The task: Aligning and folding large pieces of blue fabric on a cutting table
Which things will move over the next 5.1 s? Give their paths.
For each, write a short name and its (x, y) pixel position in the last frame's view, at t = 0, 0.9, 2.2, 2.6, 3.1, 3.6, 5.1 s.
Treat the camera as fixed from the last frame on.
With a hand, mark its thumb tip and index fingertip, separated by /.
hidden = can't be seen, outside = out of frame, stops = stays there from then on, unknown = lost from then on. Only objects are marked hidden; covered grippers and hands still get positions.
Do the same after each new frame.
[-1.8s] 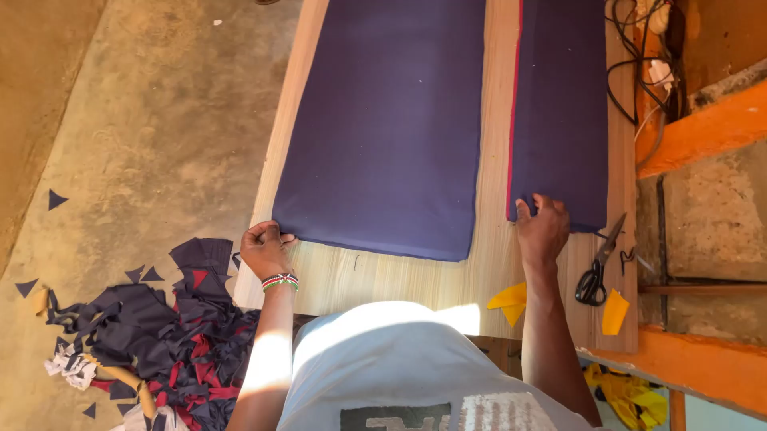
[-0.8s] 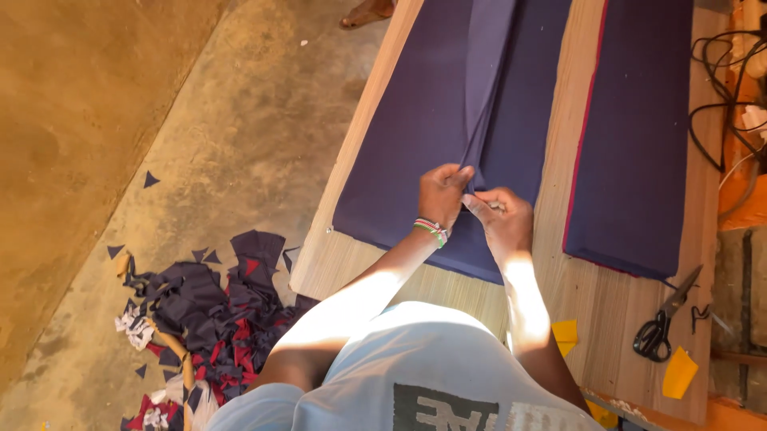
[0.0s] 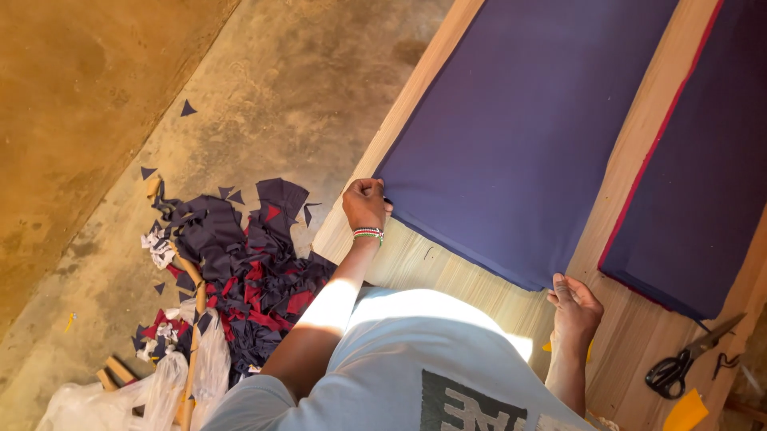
navy blue fabric panel: (525, 138) (511, 139) (604, 111) (604, 111) (604, 111) (604, 111) hidden
navy blue fabric panel: (701, 168) (701, 168) (595, 114) (661, 99) (664, 58) (568, 81) (525, 138)
left hand: (381, 185)/(382, 188) (370, 183)/(371, 186) (535, 188)/(522, 163) (477, 139)/(469, 131) (616, 145)/(615, 159) (432, 139)/(431, 139) (381, 175)/(379, 181)
right hand: (556, 275)/(561, 278) (545, 276)/(553, 280) (554, 197)/(564, 198) (716, 246)/(716, 247) (647, 185)/(574, 156) (629, 224)/(632, 223) (557, 279)/(557, 288)

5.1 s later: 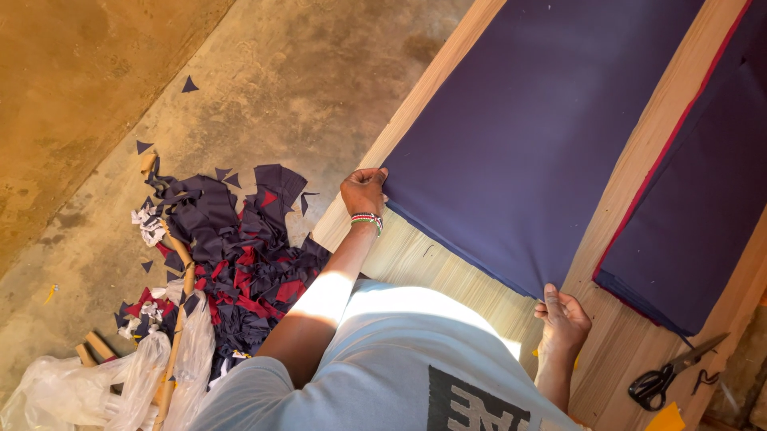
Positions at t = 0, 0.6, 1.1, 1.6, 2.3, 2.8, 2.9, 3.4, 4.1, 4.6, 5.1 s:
navy blue fabric panel: (536, 141) (526, 137) (551, 126) (571, 128) (611, 134) (611, 134) (611, 134) (611, 134) hidden hidden hidden
navy blue fabric panel: (705, 186) (705, 186) (726, 177) (726, 193) (753, 205) (663, 117) (660, 106) (613, 130) (543, 144) stops
left hand: (385, 168)/(382, 173) (374, 178)/(374, 180) (373, 178)/(371, 180) (370, 180)/(370, 180) (394, 160)/(394, 155) (580, 191)/(578, 187) (558, 187)/(555, 183) (476, 158)/(460, 151) (379, 174)/(381, 180) (372, 173)/(372, 177) (373, 178)/(371, 178)
right hand: (550, 285)/(549, 294) (592, 286)/(606, 286) (624, 280)/(632, 274) (616, 280)/(630, 289) (642, 275)/(657, 285) (573, 221)/(580, 231) (566, 217)/(577, 229) (641, 235)/(635, 252) (543, 292)/(540, 291) (530, 291)/(537, 292) (574, 278)/(587, 282)

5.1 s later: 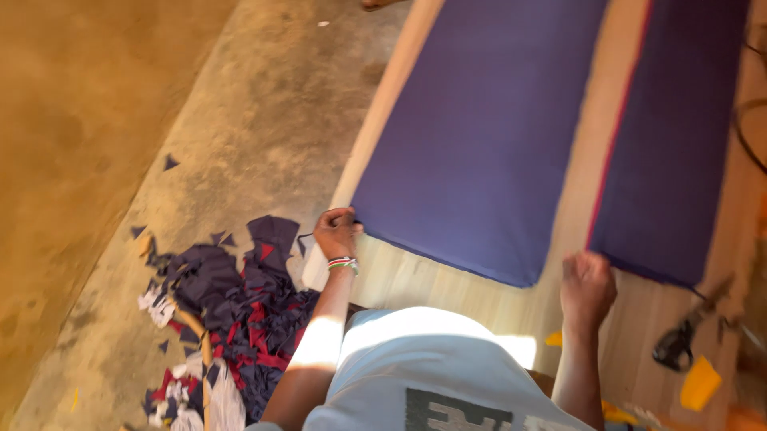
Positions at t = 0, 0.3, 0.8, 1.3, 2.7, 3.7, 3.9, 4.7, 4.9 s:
navy blue fabric panel: (485, 141) (494, 122) (478, 118) (478, 118) (478, 118) (478, 118) (478, 118) hidden hidden
navy blue fabric panel: (674, 144) (677, 142) (679, 133) (557, 78) (637, 36) (499, 119) (490, 124) (476, 141) (470, 144)
left hand: (351, 211)/(349, 212) (351, 211)/(346, 211) (353, 198)/(356, 194) (521, 171)/(519, 180) (610, 155)/(600, 153) (388, 181)/(389, 186) (378, 184)/(385, 195) (366, 201)/(366, 199) (360, 205)/(362, 207)
right hand: (568, 258)/(581, 258) (611, 233)/(627, 234) (606, 222)/(620, 223) (524, 210)/(533, 208) (679, 164)/(637, 138) (600, 255)/(602, 249) (596, 261)/(597, 263) (556, 275)/(577, 264) (554, 276)/(559, 277)

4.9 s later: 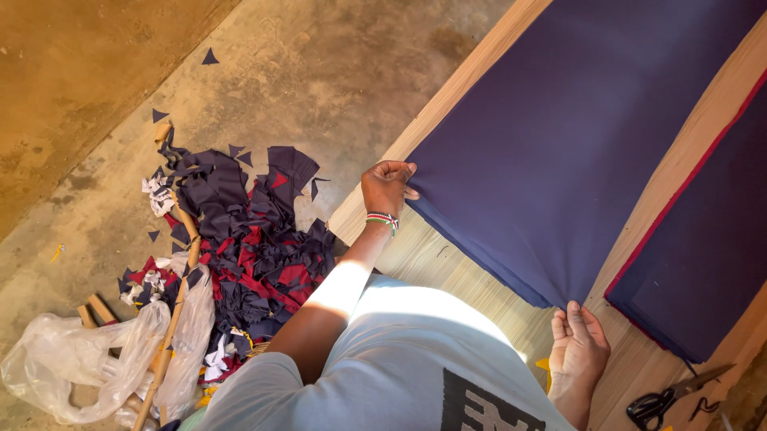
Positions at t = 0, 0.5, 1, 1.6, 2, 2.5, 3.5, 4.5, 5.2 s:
navy blue fabric panel: (563, 144) (556, 144) (557, 148) (605, 138) (637, 132) (637, 132) hidden hidden hidden
navy blue fabric panel: (709, 233) (709, 233) (709, 233) (760, 212) outside (682, 122) (599, 137) (590, 138) (710, 142)
navy blue fabric panel: hidden hidden hidden hidden hidden (747, 205) (747, 205) (747, 205) (756, 221)
left hand: (410, 166)/(411, 169) (401, 170)/(405, 172) (401, 171)/(398, 177) (395, 173)/(390, 170) (379, 170)/(380, 168) (563, 201)/(558, 178) (412, 169)/(410, 174) (402, 167)/(402, 171) (384, 167)/(384, 164)
right hand: (572, 303)/(575, 305) (560, 304)/(561, 306) (548, 302)/(549, 305) (628, 290)/(643, 294) (642, 296)/(651, 298) (565, 214)/(577, 215) (559, 295)/(560, 295) (552, 295)/(554, 300) (640, 281)/(651, 284)

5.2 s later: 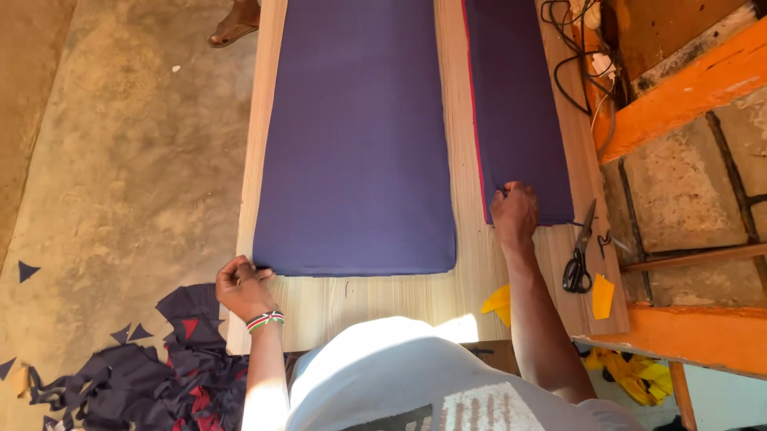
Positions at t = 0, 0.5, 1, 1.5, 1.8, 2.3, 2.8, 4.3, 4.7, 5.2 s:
navy blue fabric panel: (356, 138) (234, 221) (234, 221) (234, 221) (234, 221) (234, 221) (234, 221) hidden hidden hidden
navy blue fabric panel: (515, 110) (448, 75) (408, 75) (416, 19) (385, 55) (386, 123) (369, 117) (368, 153) (362, 133) (367, 130)
navy blue fabric panel: hidden (508, 103) (508, 103) (508, 103) (508, 103) (508, 103) (508, 103) (508, 103) (526, 109) (524, 100)
left hand: (242, 261)/(240, 259) (264, 245)/(264, 234) (332, 173)/(333, 172) (438, 130)/(444, 129) (350, 146)/(341, 139) (298, 219)/(283, 232) (274, 230)/(272, 230) (261, 245)/(254, 251) (254, 251)/(250, 255) (268, 241)/(265, 237)
right hand: (498, 195)/(506, 191) (474, 185)/(493, 186) (481, 174)/(494, 168) (462, 158)/(399, 157) (470, 140)/(466, 135) (487, 224)/(487, 220) (475, 229)/(479, 228) (459, 235)/(467, 238) (500, 199)/(508, 197) (497, 196)/(505, 196)

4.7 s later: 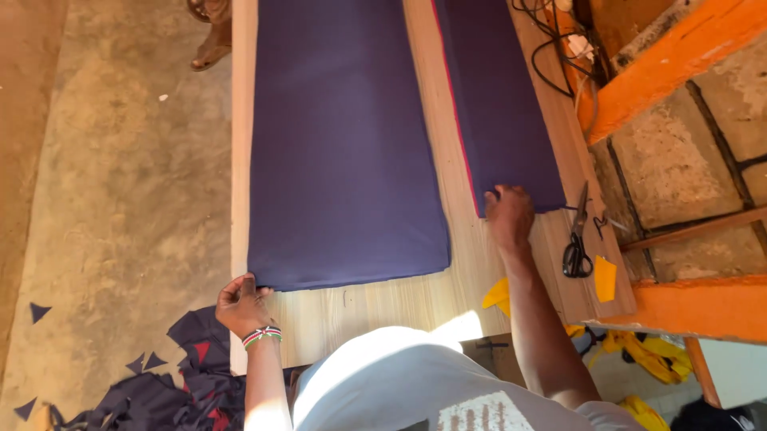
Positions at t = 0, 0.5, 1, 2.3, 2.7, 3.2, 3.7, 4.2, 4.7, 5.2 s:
navy blue fabric panel: (497, 105) (490, 98) (317, 96) (315, 177) (313, 180) (268, 200) (244, 198) stops
navy blue fabric panel: hidden hidden (488, 98) (488, 98) (488, 98) (488, 98) (434, 81) (365, 101) (407, 88) (374, 43)
left hand: (248, 275)/(244, 279) (259, 264)/(255, 260) (357, 180)/(356, 178) (253, 277)/(258, 278) (250, 274)/(253, 283) (250, 287)/(250, 285) (230, 299)/(229, 296) (375, 192)/(362, 182) (348, 176)/(331, 170) (393, 105)/(398, 108)
right hand: (488, 195)/(497, 192) (482, 193)/(491, 192) (369, 205)/(376, 194) (445, 255)/(450, 255) (443, 258)/(449, 259) (470, 223)/(487, 208) (491, 194)/(495, 193) (386, 199)/(404, 194) (484, 178)/(485, 177) (456, 126)/(401, 127)

